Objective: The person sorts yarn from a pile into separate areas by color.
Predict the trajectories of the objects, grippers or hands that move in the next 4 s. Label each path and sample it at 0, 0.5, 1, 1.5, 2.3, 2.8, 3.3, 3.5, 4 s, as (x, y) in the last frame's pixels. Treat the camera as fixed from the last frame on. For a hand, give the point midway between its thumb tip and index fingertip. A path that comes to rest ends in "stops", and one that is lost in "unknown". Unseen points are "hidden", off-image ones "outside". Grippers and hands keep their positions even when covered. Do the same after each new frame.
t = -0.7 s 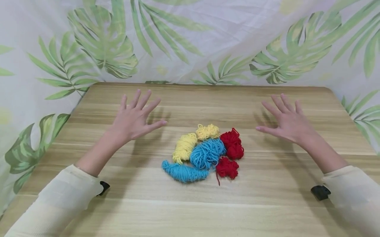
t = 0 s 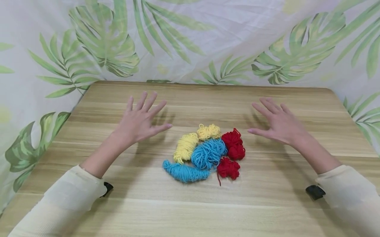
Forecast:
left hand: (161, 113) (165, 115) (172, 120) (176, 124) (183, 134) (184, 142) (183, 146) stops
right hand: (243, 117) (238, 119) (234, 122) (228, 123) (216, 124) (210, 125) (207, 126) stops

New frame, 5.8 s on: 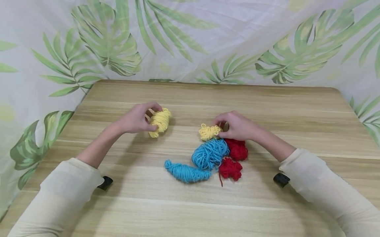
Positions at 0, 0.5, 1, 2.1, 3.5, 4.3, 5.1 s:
large yellow yarn skein: (160, 122) (151, 118) (144, 118) (129, 117) (122, 118) stops
small yellow yarn bundle: (210, 132) (208, 131) (207, 130) (203, 128) (201, 125) (197, 125) (190, 123)
left hand: (154, 120) (145, 117) (138, 117) (124, 116) (116, 117) stops
right hand: (209, 131) (207, 131) (207, 130) (201, 127) (199, 125) (195, 125) (189, 124)

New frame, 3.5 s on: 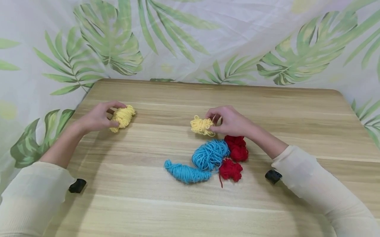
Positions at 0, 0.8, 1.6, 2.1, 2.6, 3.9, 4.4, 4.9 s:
small yellow yarn bundle: (202, 126) (198, 126) (191, 124) (184, 123) (179, 123) (166, 119) (159, 120) (154, 121)
right hand: (200, 126) (196, 126) (190, 125) (183, 123) (178, 122) (166, 118) (158, 120) (152, 120)

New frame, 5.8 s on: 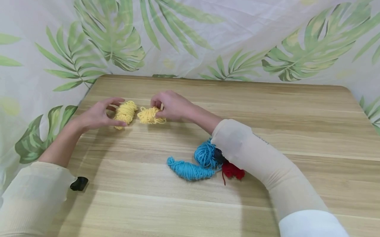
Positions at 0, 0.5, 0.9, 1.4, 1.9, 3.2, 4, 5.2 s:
small yellow yarn bundle: (150, 116) (147, 112) (144, 115) (142, 116) (139, 119) (139, 118) (146, 118) (146, 118)
left hand: (120, 113) (120, 112) (119, 113) (119, 113) (119, 113) (118, 112) (120, 111) (131, 109)
right hand: (148, 114) (145, 110) (142, 112) (141, 114) (139, 116) (140, 112) (147, 108) (171, 114)

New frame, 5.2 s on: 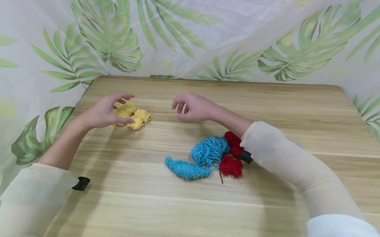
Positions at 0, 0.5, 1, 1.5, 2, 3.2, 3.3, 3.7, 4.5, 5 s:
round loose blue yarn bundle: (209, 151) (209, 151) (209, 151) (209, 151) (209, 151) (209, 151) (214, 150) (213, 150) (213, 145) (213, 132)
left hand: (129, 110) (139, 110) (152, 111) (162, 113) (167, 116) (172, 118) stops
right hand: (169, 114) (179, 116) (187, 118) (193, 120) (200, 123) (206, 144) (206, 145) (205, 145) (208, 137) (209, 124)

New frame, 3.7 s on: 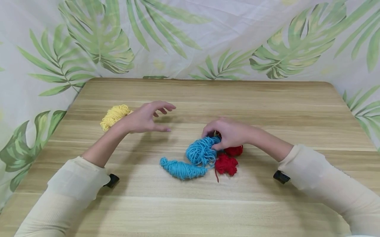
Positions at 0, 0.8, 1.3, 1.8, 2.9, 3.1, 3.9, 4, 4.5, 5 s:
round loose blue yarn bundle: (202, 150) (203, 145) (203, 132) (206, 121) (214, 105) (214, 104) (217, 96) (218, 95) (223, 94) (225, 92)
left hand: (166, 119) (166, 119) (166, 121) (170, 126) (178, 139) (178, 141) (180, 152) (180, 154) (179, 165) (178, 168)
right hand: (200, 145) (202, 136) (203, 123) (207, 114) (213, 101) (214, 100) (218, 94) (219, 93) (223, 92) (226, 91)

